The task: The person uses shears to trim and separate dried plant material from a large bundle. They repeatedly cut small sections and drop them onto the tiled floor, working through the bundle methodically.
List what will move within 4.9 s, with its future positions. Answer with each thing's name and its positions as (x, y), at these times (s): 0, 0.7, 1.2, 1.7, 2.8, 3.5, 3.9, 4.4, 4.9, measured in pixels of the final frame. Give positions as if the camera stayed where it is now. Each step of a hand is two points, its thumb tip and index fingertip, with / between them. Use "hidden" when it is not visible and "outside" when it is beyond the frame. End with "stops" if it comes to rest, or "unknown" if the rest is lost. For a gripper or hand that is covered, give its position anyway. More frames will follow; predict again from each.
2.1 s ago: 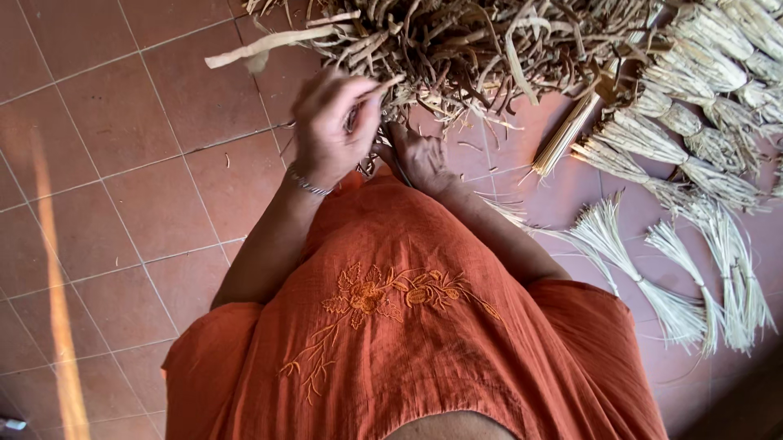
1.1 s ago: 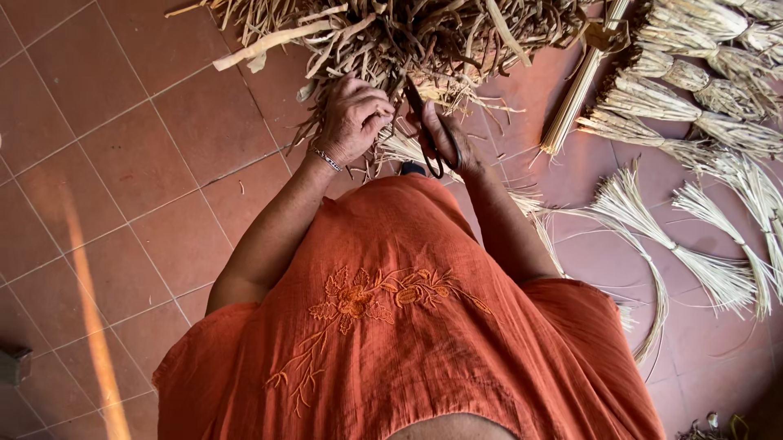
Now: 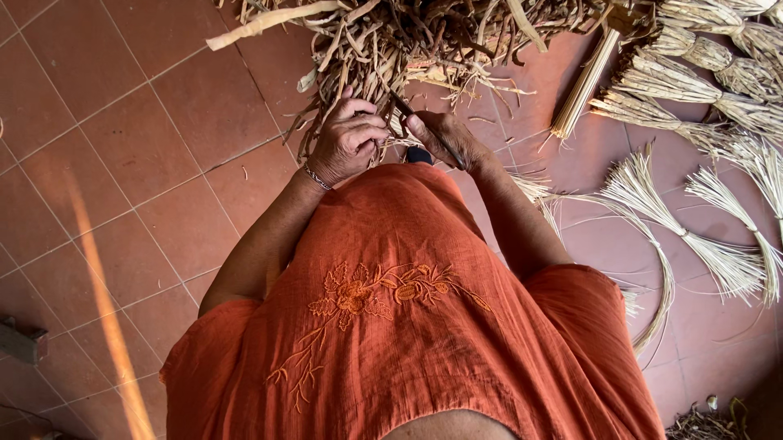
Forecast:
large black metal shears: (425, 127) (453, 120) (414, 84) (402, 67) (379, 122) (418, 40) (399, 22) (411, 23) (415, 24)
left hand: (376, 135)/(385, 135) (303, 124)/(309, 127) (371, 10)/outside (361, 4)/(351, 11) (399, 34)/(391, 3) outside (352, 2)/outside (354, 8)/outside outside
right hand: (413, 119)/(412, 127) (443, 118)/(435, 106) (424, 61)/(393, 80) (421, 20)/(378, 73) (344, 110)/(365, 85) (417, 19)/(410, 51) outside/(383, 33) (372, 0)/(368, 3) outside/(390, 28)

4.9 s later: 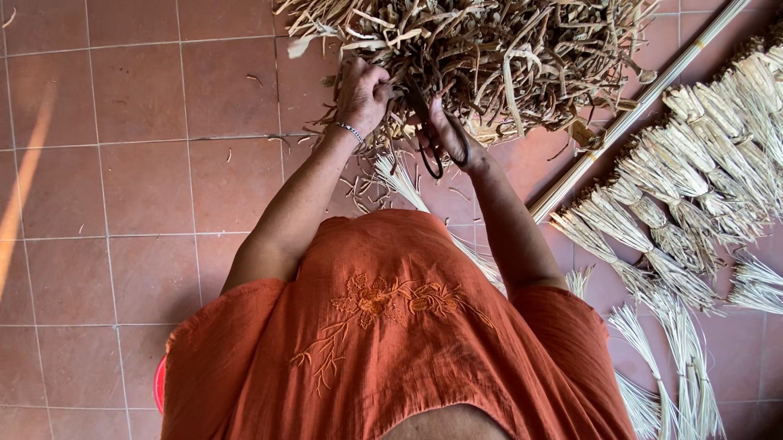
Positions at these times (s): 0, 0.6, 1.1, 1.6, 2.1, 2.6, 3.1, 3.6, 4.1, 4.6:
large black metal shears: (428, 125) (420, 127) (418, 127) (417, 128) (397, 161) (389, 154) (421, 127) (414, 121) (428, 123) (416, 112)
left hand: (388, 84)/(390, 75) (377, 96)/(380, 88) (380, 93)/(382, 87) (385, 76)/(378, 77) (312, 47)/(311, 50) (403, 63)/(379, 49) (381, 71)/(377, 66) (386, 83)/(382, 77) (375, 72)/(380, 72) (376, 67)/(378, 69)
right hand: (437, 95)/(409, 118) (412, 91)/(398, 116) (410, 93)/(397, 115) (407, 98)/(399, 122) (381, 161)/(395, 143) (375, 156)/(389, 140) (428, 100)/(412, 132) (410, 74)/(396, 120) (427, 89)/(401, 119) (411, 67)/(399, 108)

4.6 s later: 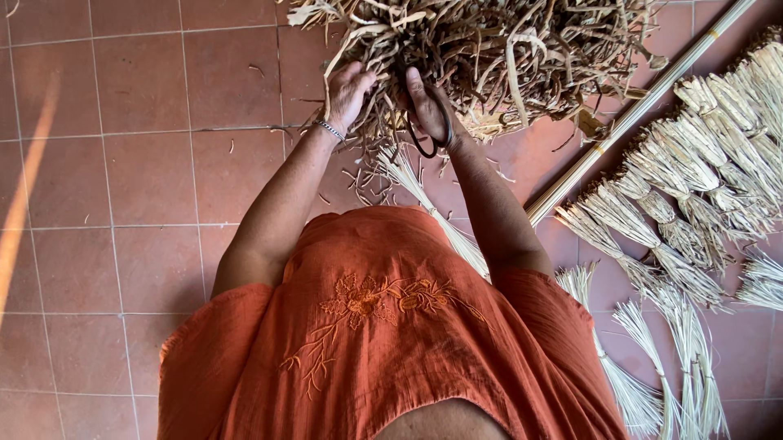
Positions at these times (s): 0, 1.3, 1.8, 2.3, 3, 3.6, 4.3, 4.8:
large black metal shears: (418, 109) (414, 127) (412, 130) (402, 116) (412, 120) (406, 101) (416, 102) (410, 84)
left hand: (378, 63)/(380, 64) (362, 79)/(367, 81) (375, 61)/(379, 74) (372, 90)/(369, 83) (349, 73)/(355, 56) (361, 75)/(360, 65) (365, 63)/(359, 51) (374, 70)/(370, 63)
right hand: (413, 63)/(401, 105) (421, 96)/(396, 122) (418, 100)/(393, 129) (401, 82)/(384, 118) (410, 89)/(396, 119) (387, 56)/(390, 106) (414, 59)/(392, 99) (419, 29)/(393, 85)

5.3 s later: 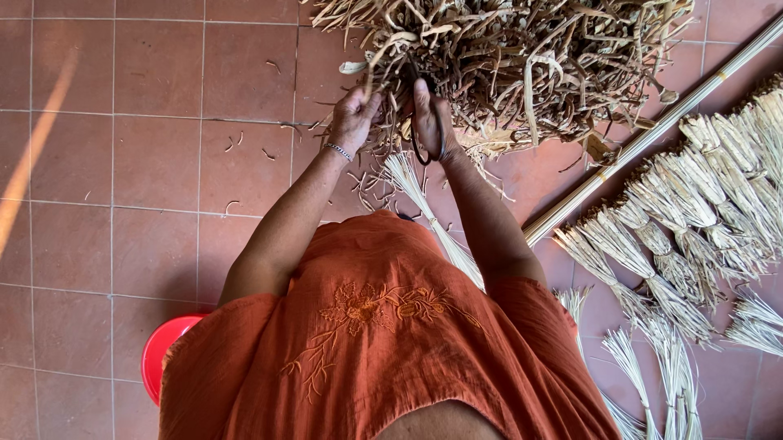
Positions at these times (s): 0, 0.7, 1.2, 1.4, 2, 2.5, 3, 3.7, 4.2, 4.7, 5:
large black metal shears: (421, 114) (431, 116) (422, 107) (417, 110) (403, 103) (398, 104) (401, 113) (445, 196) (427, 216) (406, 176) (407, 171)
left hand: (382, 87)/(383, 83) (314, 118)/(313, 103) (378, 60)/(394, 37) (385, 53)/(376, 26) (390, 22)/(375, 21) (379, 53)/(378, 54) (369, 63)/(369, 65) (384, 122)/(382, 126) (371, 152)/(359, 135) (380, 138)/(369, 142) (387, 141)/(379, 142)
right hand: (420, 75)/(399, 86) (451, 80)/(410, 110) (428, 63)/(400, 96) (423, 66)/(399, 108) (415, 55)/(384, 105) (401, 45)/(373, 98) (402, 68)/(382, 106) (440, 188)/(433, 182) (429, 204)/(413, 203) (412, 154)/(394, 164) (412, 144)/(395, 164)

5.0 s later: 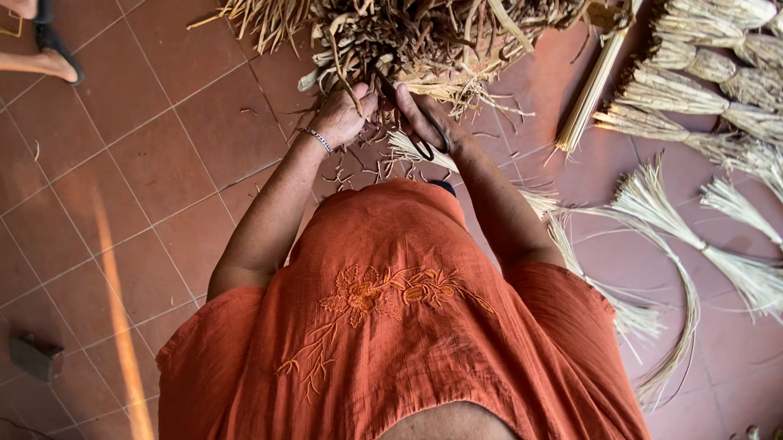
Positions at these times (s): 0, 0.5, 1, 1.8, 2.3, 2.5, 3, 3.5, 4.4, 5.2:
large black metal shears: (410, 116) (403, 115) (432, 111) (395, 161) (418, 165) (455, 152) (433, 137) (406, 127) (412, 121) (402, 113)
left hand: (376, 97)/(369, 103) (374, 109)/(366, 125) (363, 156)/(357, 159) (382, 72)/(354, 39) (374, 78)/(372, 91) (375, 73)/(373, 68) (371, 71)/(368, 58) (369, 75)/(366, 82) (312, 134)/(308, 134) (356, 78)/(335, 69)
right hand: (400, 84)/(395, 116) (392, 88)/(389, 111) (415, 97)/(418, 85) (374, 158)/(372, 139) (391, 168)/(396, 153) (435, 151)/(444, 143) (431, 123)/(413, 125) (401, 101)/(404, 138) (399, 103)/(402, 120) (390, 86)/(382, 112)

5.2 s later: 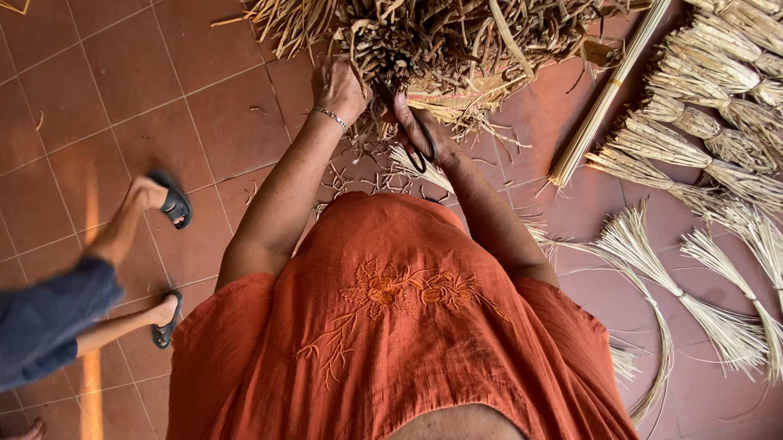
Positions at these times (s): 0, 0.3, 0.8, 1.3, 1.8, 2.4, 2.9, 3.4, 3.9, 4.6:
large black metal shears: (407, 125) (410, 125) (397, 112) (399, 117) (398, 114) (393, 115) (403, 119) (403, 92) (395, 94) (381, 95)
left hand: (369, 88)/(350, 77) (356, 83)/(353, 89) (358, 84)/(360, 76) (356, 75)/(351, 72) (356, 67)/(357, 74) (354, 75)/(356, 87) (292, 92)/(299, 93) (340, 71)/(329, 75) (363, 68)/(361, 70) (346, 53)/(331, 64)
right hand: (399, 97)/(389, 122) (395, 94)/(391, 123) (374, 79)/(382, 99) (372, 83)/(372, 107) (388, 80)/(370, 92) (377, 76)/(374, 116) (384, 95)/(387, 110) (391, 43)/(385, 93) (380, 44)/(372, 94) (384, 54)/(361, 94)

